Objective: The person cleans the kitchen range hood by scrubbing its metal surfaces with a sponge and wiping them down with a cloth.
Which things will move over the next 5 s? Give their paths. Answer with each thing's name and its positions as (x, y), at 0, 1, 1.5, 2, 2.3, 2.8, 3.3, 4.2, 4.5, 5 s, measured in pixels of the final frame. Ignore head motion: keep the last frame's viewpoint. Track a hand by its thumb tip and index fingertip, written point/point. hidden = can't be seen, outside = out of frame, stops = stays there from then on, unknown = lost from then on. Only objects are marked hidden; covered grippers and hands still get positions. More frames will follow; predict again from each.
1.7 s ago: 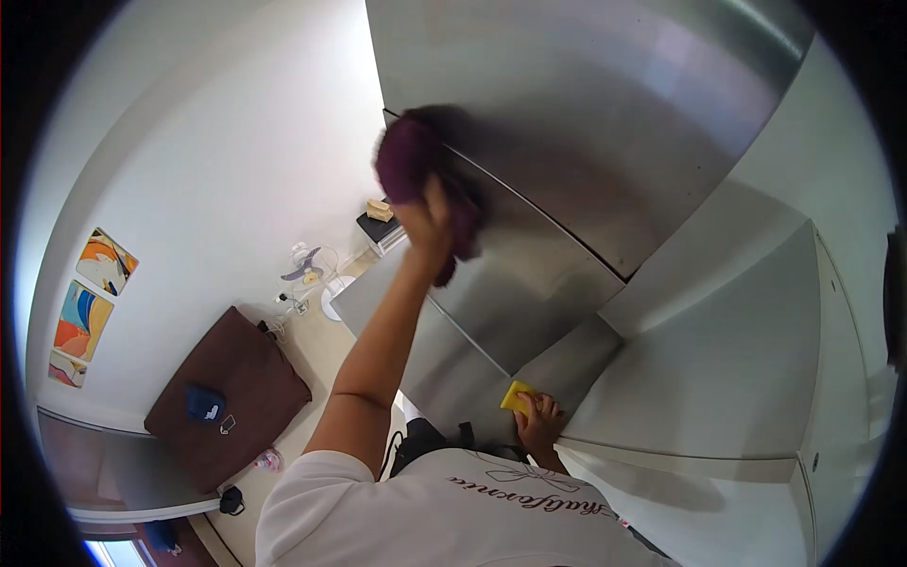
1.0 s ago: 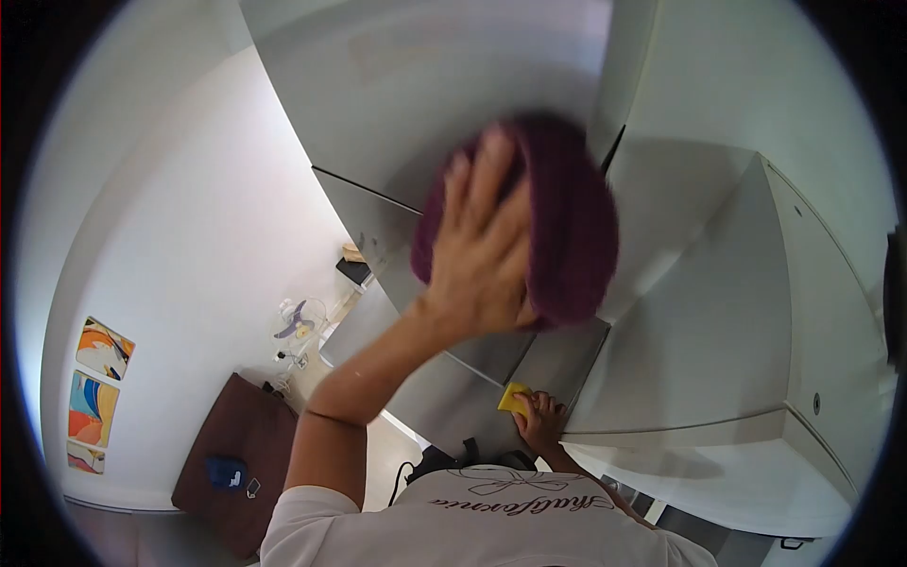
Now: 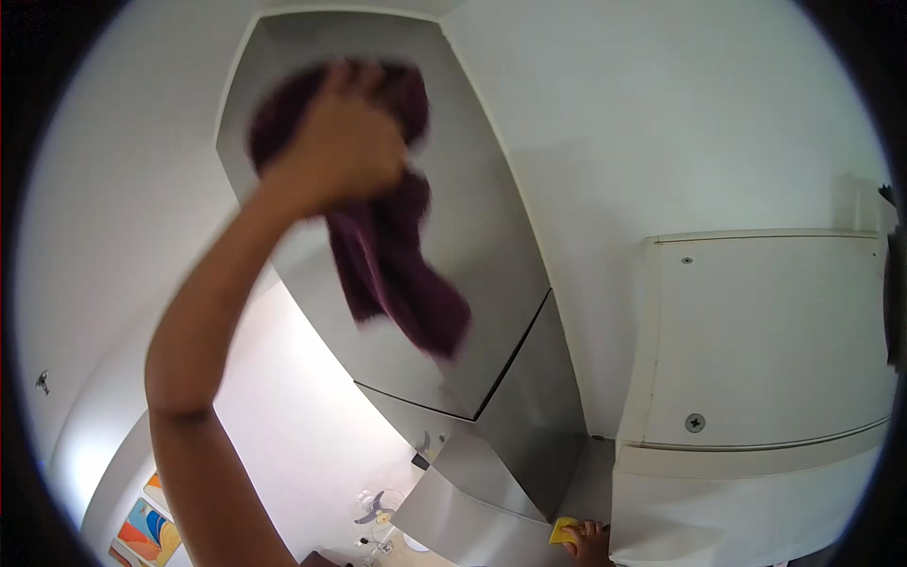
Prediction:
purple cloth: (368, 206) (490, 316) (526, 472) (560, 429) (546, 503) (480, 445) (494, 487) (433, 487) (451, 460) (428, 495)
left hand: (398, 165)/(386, 144) (498, 295)/(510, 264) (548, 483)/(547, 452) (562, 436)/(566, 406) (542, 511)/(549, 493) (490, 433)/(462, 408) (495, 469)/(479, 462) (436, 475)/(427, 465) (458, 452)/(453, 437) (437, 486)/(425, 473)

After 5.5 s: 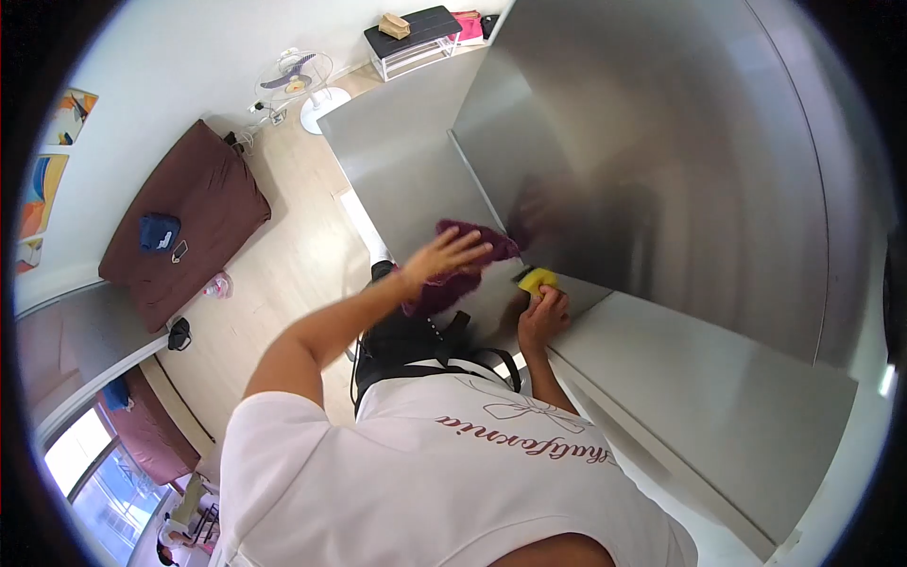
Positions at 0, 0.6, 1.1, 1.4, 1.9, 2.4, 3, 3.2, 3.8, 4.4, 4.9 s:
purple cloth: (453, 266) (496, 294) (394, 181) (496, 235) (498, 201) (417, 124) (469, 240) (493, 170) (479, 91) (774, 194) (520, 225)
yellow and green sponge: (536, 281) (558, 295) (558, 298) (560, 296) (560, 298) (559, 303) (555, 299) (558, 299) (551, 299) (559, 297) (567, 296)
left hand: (458, 255)/(481, 236) (495, 301)/(506, 288) (400, 171)/(401, 150) (498, 233)/(509, 212) (485, 158)/(474, 130) (432, 147)/(432, 111) (471, 251)/(475, 229) (493, 160)/(486, 142) (503, 95)/(482, 79) (796, 299)/(815, 208) (535, 227)/(509, 208)
right hand: (537, 294)/(545, 285) (556, 302)/(563, 295) (556, 305)/(566, 295) (558, 303)/(567, 295) (561, 302)/(567, 295) (558, 305)/(566, 298) (556, 309)/(565, 296) (558, 308)/(566, 296) (555, 301)/(561, 294) unknown

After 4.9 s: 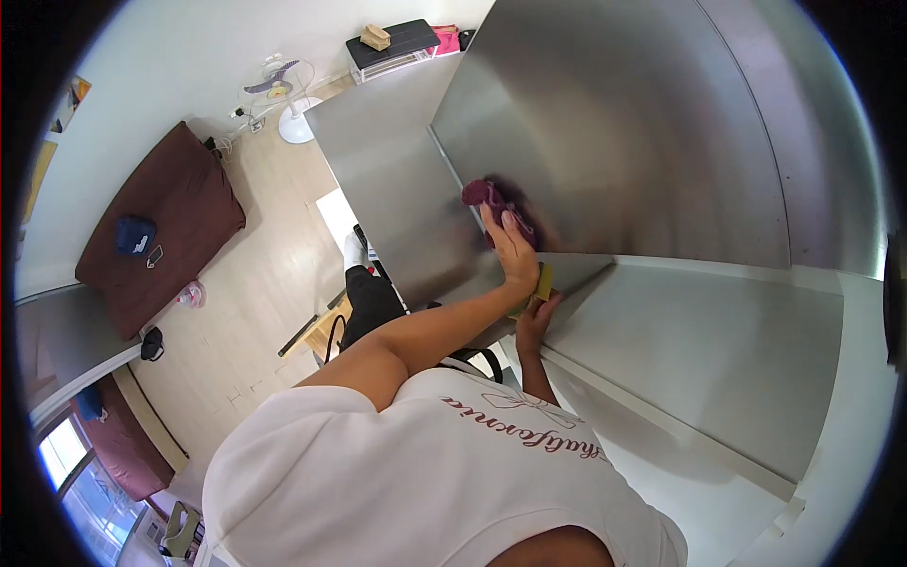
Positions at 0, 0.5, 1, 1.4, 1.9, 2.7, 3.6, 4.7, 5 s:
purple cloth: (496, 210) (410, 140) (487, 280) (569, 238) (550, 280) (408, 210) (483, 284) (539, 92) outside
yellow and green sponge: (541, 285) (541, 298) (567, 304) (543, 350) (566, 333) (585, 313) (586, 309) (573, 298) (574, 292)
left hand: (510, 210)/(485, 195) (431, 139)/(427, 125) (488, 311)/(508, 296) (576, 258)/(587, 235) (541, 312)/(559, 299) (409, 231)/(428, 209) (479, 301)/(500, 287) (584, 122)/(567, 72) (639, 30)/outside
right hand: (534, 291)/(543, 283) (548, 303)/(555, 297) (570, 314)/(580, 306) (537, 345)/(557, 350) (568, 344)/(575, 335) (579, 321)/(597, 314) (580, 316)/(597, 310) (572, 309)/(589, 296) (577, 304)/(592, 292)

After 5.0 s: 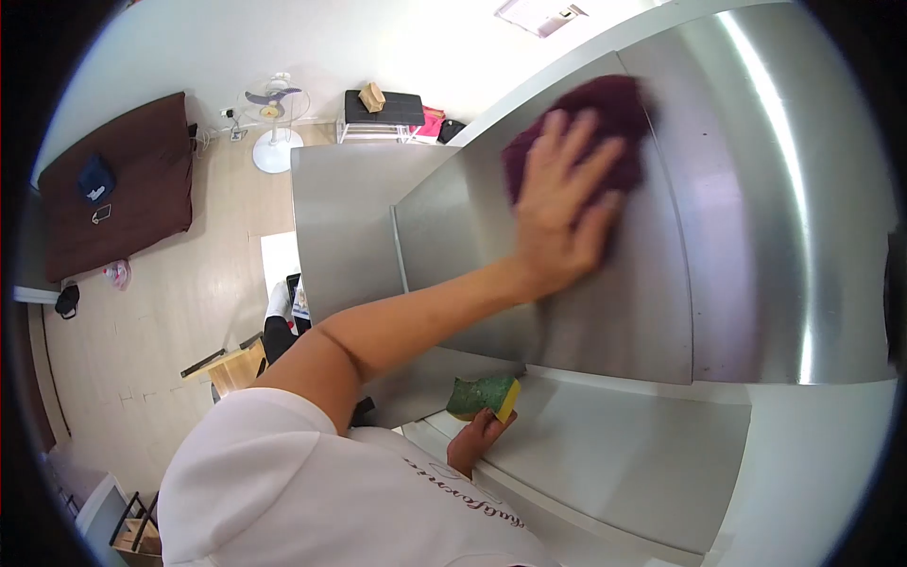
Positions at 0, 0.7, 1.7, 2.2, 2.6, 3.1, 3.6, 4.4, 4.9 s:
purple cloth: (581, 142) (663, 178) hidden hidden (867, 347) (823, 370) hidden (572, 319) (453, 340)
yellow and green sponge: (485, 397) (480, 398) (492, 405) (493, 401) (495, 399) (496, 395) (497, 400) (506, 419) (503, 415)
left hand: (609, 195)/(618, 142) (689, 246)/(712, 186) unknown

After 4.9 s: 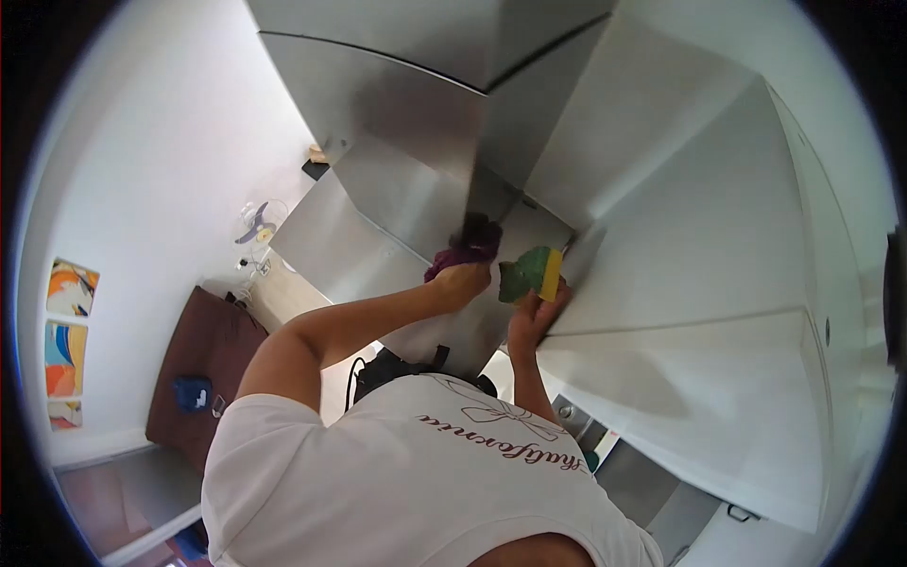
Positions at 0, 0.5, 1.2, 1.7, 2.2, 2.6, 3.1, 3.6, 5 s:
purple cloth: (466, 251) (406, 142) (323, 141) (333, 217) (372, 159) (380, 168) (308, 243) (345, 121) (357, 187)
yellow and green sponge: (531, 275) (525, 278) (509, 272) (494, 281) (484, 281) (489, 283) (497, 288) (505, 296) (488, 286)
left hand: (466, 277)/(469, 266) (444, 162)/(392, 121) (319, 126)/(294, 111) (351, 209)/(348, 186) (389, 155)/(396, 138) (389, 171)/(406, 152) (321, 248)/(329, 227) (350, 92)/(371, 77) (354, 150)/(353, 150)
right hand: (531, 284)/(543, 271) (533, 284)/(542, 273) (519, 270)/(524, 262) (505, 267)/(519, 257) (493, 264)/(519, 255) (498, 267)/(522, 255) (507, 272)/(526, 265) (522, 279)/(537, 275) (501, 263)/(517, 264)

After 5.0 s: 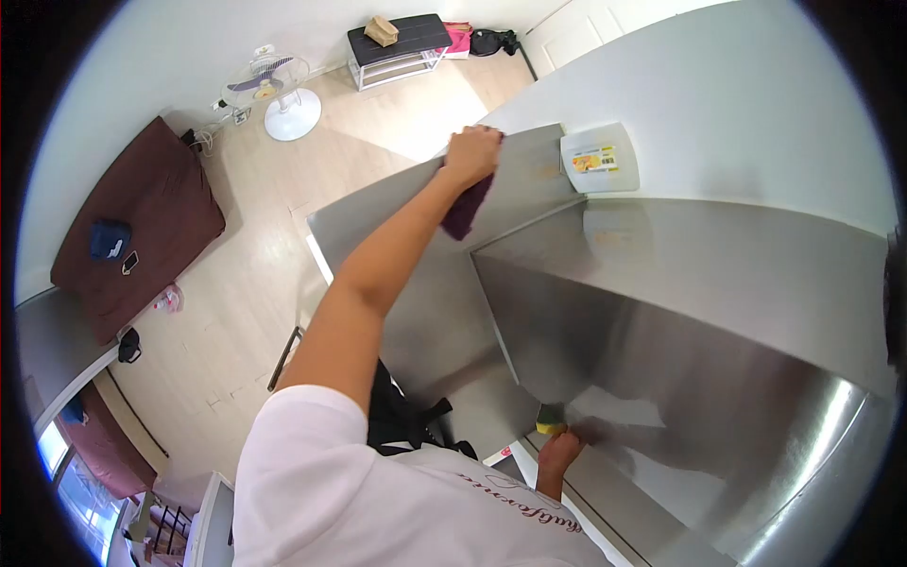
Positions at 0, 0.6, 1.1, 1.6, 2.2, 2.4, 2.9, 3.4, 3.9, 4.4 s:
purple cloth: (468, 191) (403, 221) (479, 407) (428, 301) (448, 332) (463, 379) (469, 400) (472, 400) (571, 357) (522, 402)
yellow and green sponge: (551, 418) (554, 414) (572, 420) (572, 426) (572, 426) (571, 427) (573, 428) (576, 432) (591, 469) (592, 464)
left hand: (498, 142)/(492, 134) (394, 184)/(385, 168) (474, 416)/(494, 401) (437, 274)/(445, 251) (468, 306)/(478, 285) (486, 368)/(498, 354) (494, 384)/(507, 372) (495, 397)/(511, 384) (584, 371)/(599, 353) (539, 421)/(557, 406)
right hand: (579, 417)/(583, 413) (576, 418)/(579, 412) (585, 424)/(585, 419) (582, 432)/(582, 426) (582, 433)/(584, 424) (582, 433)/(583, 425) (583, 434)/(584, 426) (587, 438)/(588, 431) (586, 476)/(602, 470) (591, 473)/(604, 465)

